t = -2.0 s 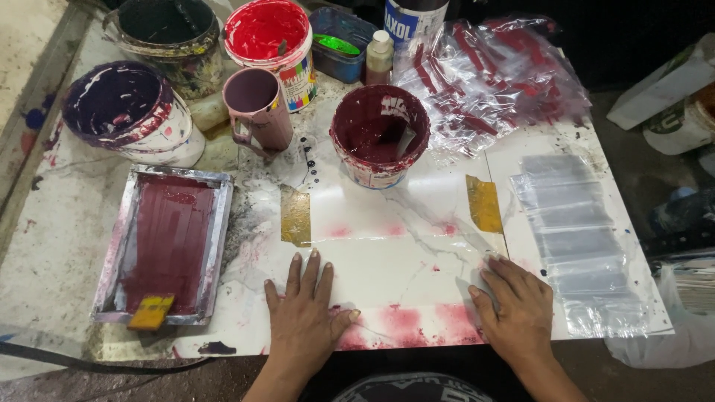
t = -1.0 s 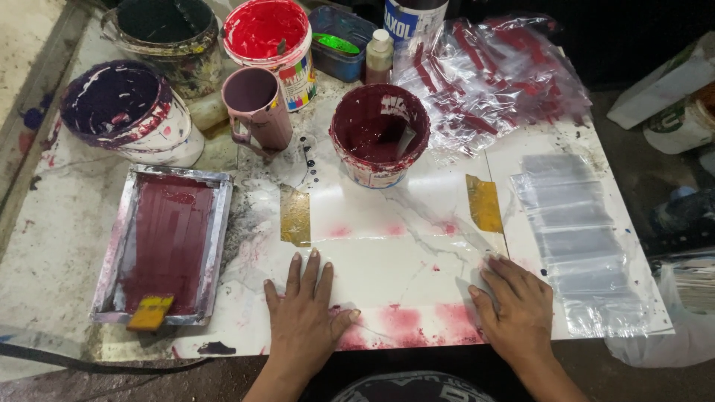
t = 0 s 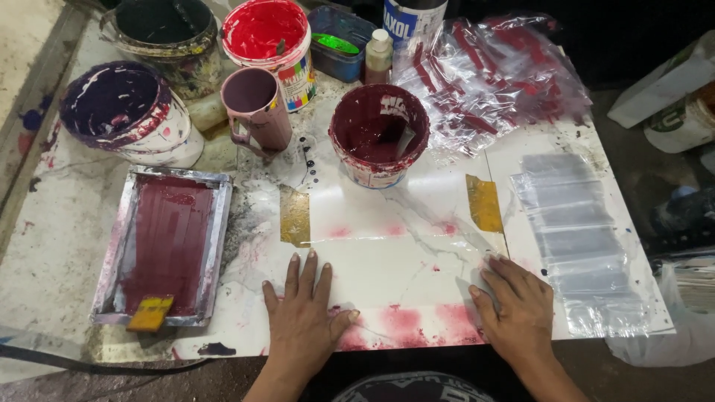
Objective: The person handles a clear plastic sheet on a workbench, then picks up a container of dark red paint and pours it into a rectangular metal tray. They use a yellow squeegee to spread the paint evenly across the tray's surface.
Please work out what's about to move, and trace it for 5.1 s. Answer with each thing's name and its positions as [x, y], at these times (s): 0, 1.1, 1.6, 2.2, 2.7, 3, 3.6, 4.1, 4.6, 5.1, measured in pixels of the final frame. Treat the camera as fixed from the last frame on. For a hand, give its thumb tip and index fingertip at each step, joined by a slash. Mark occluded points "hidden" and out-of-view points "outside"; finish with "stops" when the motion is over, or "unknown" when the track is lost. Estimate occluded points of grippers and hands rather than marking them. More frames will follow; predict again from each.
metal screen frame with dark red paint: [165, 247] [165, 247] [165, 247] [165, 247] [165, 247] [165, 247] [165, 247] [165, 247] [169, 243] [216, 287]
yellow squeegee: [150, 314] [150, 314] [150, 314] [150, 314] [150, 314] [150, 314] [150, 314] [150, 314] [157, 308] [224, 365]
left hand: [357, 312]/[327, 266] [347, 303]/[321, 267] [348, 304]/[323, 266] [351, 304]/[326, 262] [353, 306]/[326, 264] [327, 287]/[297, 248] [195, 270]/[181, 247] [132, 243]/[112, 245] [129, 242]/[126, 244] [173, 298]/[159, 304]
right hand: [478, 287]/[481, 274] [478, 287]/[482, 275] [477, 287]/[482, 273] [467, 288]/[486, 253] [464, 287]/[482, 250] [472, 291]/[488, 250] [473, 285]/[483, 257] [244, 270]/[248, 265] [210, 254]/[229, 258] [277, 284]/[298, 294]

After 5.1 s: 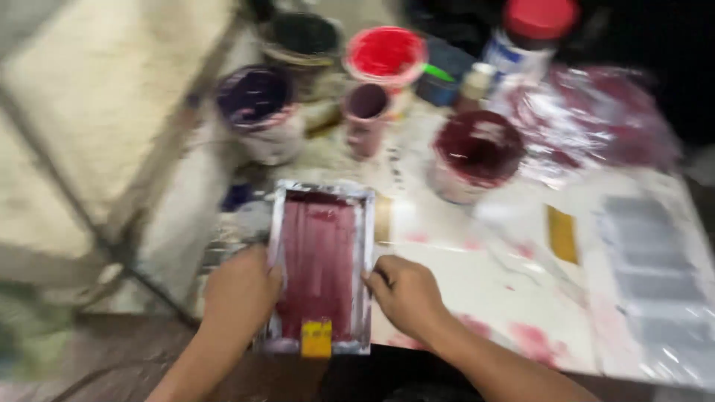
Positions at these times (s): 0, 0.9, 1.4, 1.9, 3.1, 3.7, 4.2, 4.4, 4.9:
metal screen frame with dark red paint: [321, 266] [534, 297] [539, 297] [530, 295] [539, 299] [533, 299] stops
yellow squeegee: [316, 337] [535, 366] [546, 367] [533, 366] [546, 370] stops
left hand: [275, 271]/[260, 274] [475, 293]/[466, 300] [484, 297]/[471, 300] [475, 296]/[458, 291] [488, 300]/[472, 295] [484, 299]/[467, 297] stops
right hand: [366, 274]/[383, 287] [598, 362]/[587, 353] [605, 371]/[599, 349] [618, 378]/[611, 361] [613, 384]/[606, 367] stops

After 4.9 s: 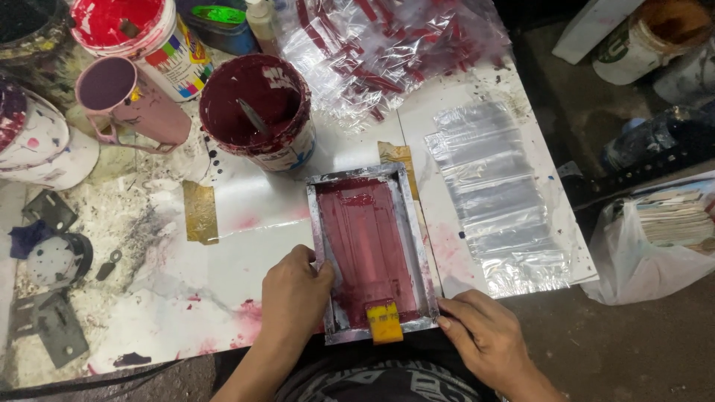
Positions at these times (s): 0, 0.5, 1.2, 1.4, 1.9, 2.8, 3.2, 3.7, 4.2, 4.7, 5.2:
left hand: [324, 265]/[313, 263] [324, 265]/[314, 262] [324, 265]/[314, 262] [323, 266]/[313, 262] [323, 265]/[313, 262] [297, 257]/[290, 245] [258, 272]/[265, 260] [311, 282]/[311, 247] [314, 261]/[311, 252] [325, 270]/[323, 261] [323, 267]/[313, 224]
right hand: [442, 317]/[439, 301] [441, 318]/[438, 302] [441, 318]/[438, 301] [439, 317]/[437, 302] [439, 317]/[437, 302] [443, 294]/[442, 273] [433, 276]/[432, 255] [425, 273]/[431, 251] [420, 275]/[432, 245] [428, 276]/[437, 243] [422, 273]/[431, 233]

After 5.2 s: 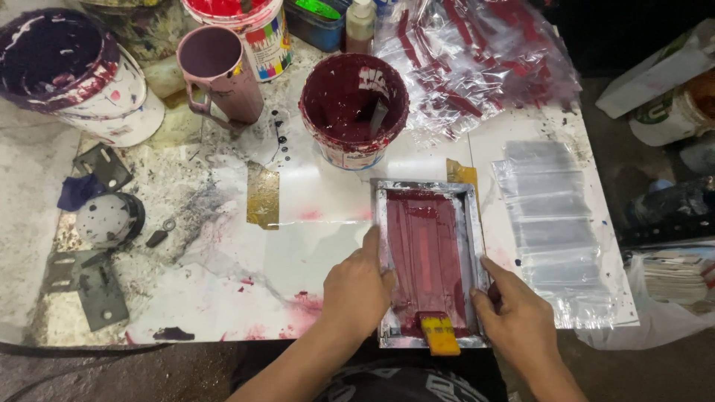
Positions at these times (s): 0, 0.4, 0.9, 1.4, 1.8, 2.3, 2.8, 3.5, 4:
tub of dark red paint: [353, 109] [353, 109] [353, 109] [354, 112] [348, 121] [329, 243] [335, 270] [354, 278] [359, 275]
paint-covered stirring knife: [378, 118] [378, 118] [378, 118] [378, 118] [356, 168] [356, 342] [363, 360] [390, 319] [403, 299]
left hand: [384, 272]/[375, 228] [385, 265]/[385, 229] [392, 249]/[380, 220] [304, 142]/[304, 131] [296, 132]/[305, 121] [268, 205]/[317, 184] [221, 244]/[306, 203] [267, 240]/[324, 217] [281, 231]/[330, 217]
right hand: [475, 293]/[485, 256] [475, 292]/[481, 259] [475, 269]/[481, 258] [413, 153]/[410, 127] [409, 154]/[402, 122] [406, 258]/[392, 204] [404, 384]/[408, 367] [413, 348]/[412, 319] [424, 338]/[418, 314]

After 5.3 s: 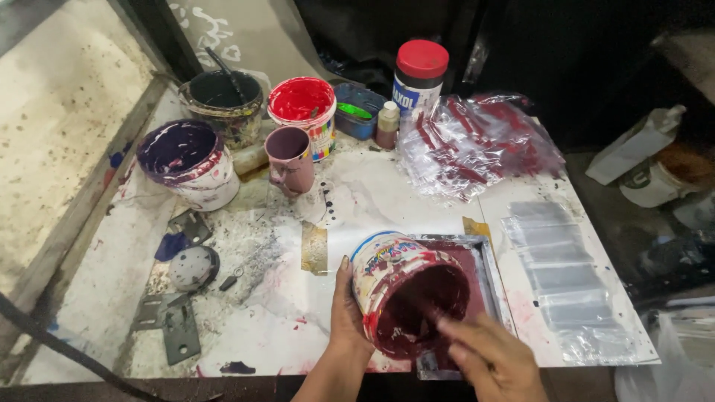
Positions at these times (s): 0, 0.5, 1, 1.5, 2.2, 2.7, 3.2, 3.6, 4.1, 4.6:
tub of dark red paint: [409, 294] [403, 289] [404, 293] [404, 296] [398, 295] [402, 299] [399, 296] stops
paint-covered stirring knife: [431, 313] [429, 325] [443, 302] [402, 326] [425, 321] [419, 340] [436, 324] [425, 331] [435, 328] [449, 309]
left hand: [348, 259]/[379, 256] [341, 256]/[373, 251] [343, 258]/[374, 253] [342, 262]/[374, 256] [336, 263]/[365, 257] [347, 264]/[369, 264] [341, 263]/[364, 261] [337, 262]/[363, 262] stops
right hand: [456, 350]/[446, 321] [441, 357]/[437, 339] [464, 343]/[455, 314] [435, 368]/[422, 340] [455, 359]/[445, 329] [449, 369]/[436, 347] [463, 348]/[448, 328] [469, 353]/[450, 336] [463, 354]/[447, 336] [470, 336]/[458, 314]

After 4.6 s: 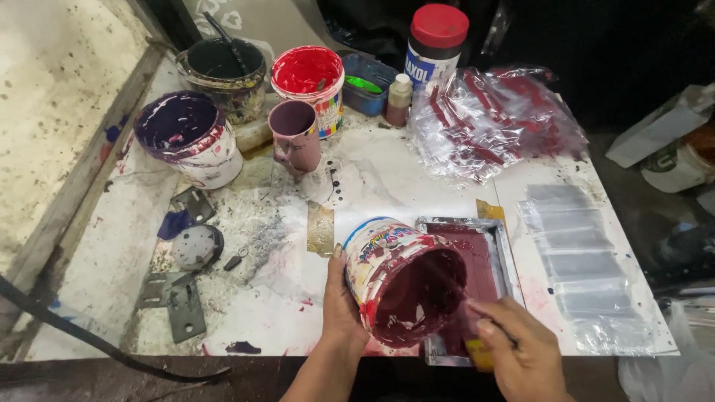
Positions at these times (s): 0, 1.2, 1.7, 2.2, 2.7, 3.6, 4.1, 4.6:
tub of dark red paint: [403, 281] [403, 284] [401, 284] [400, 281] [402, 284] [412, 284] [421, 277] [422, 268]
paint-covered stirring knife: [461, 297] [446, 311] [452, 299] [431, 317] [436, 326] [429, 323] [446, 321] [451, 307]
left hand: [341, 247]/[371, 247] [340, 251]/[372, 249] [339, 252]/[369, 248] [337, 250]/[370, 247] [340, 252]/[371, 250] [350, 248]/[382, 249] [362, 236]/[392, 235] [366, 230]/[388, 231]
right hand: [483, 325]/[471, 302] [476, 339]/[461, 324] [484, 331]/[469, 312] [482, 346]/[462, 329] [472, 352]/[457, 334] [479, 361]/[463, 338] [473, 346]/[460, 334] [470, 340]/[458, 321]

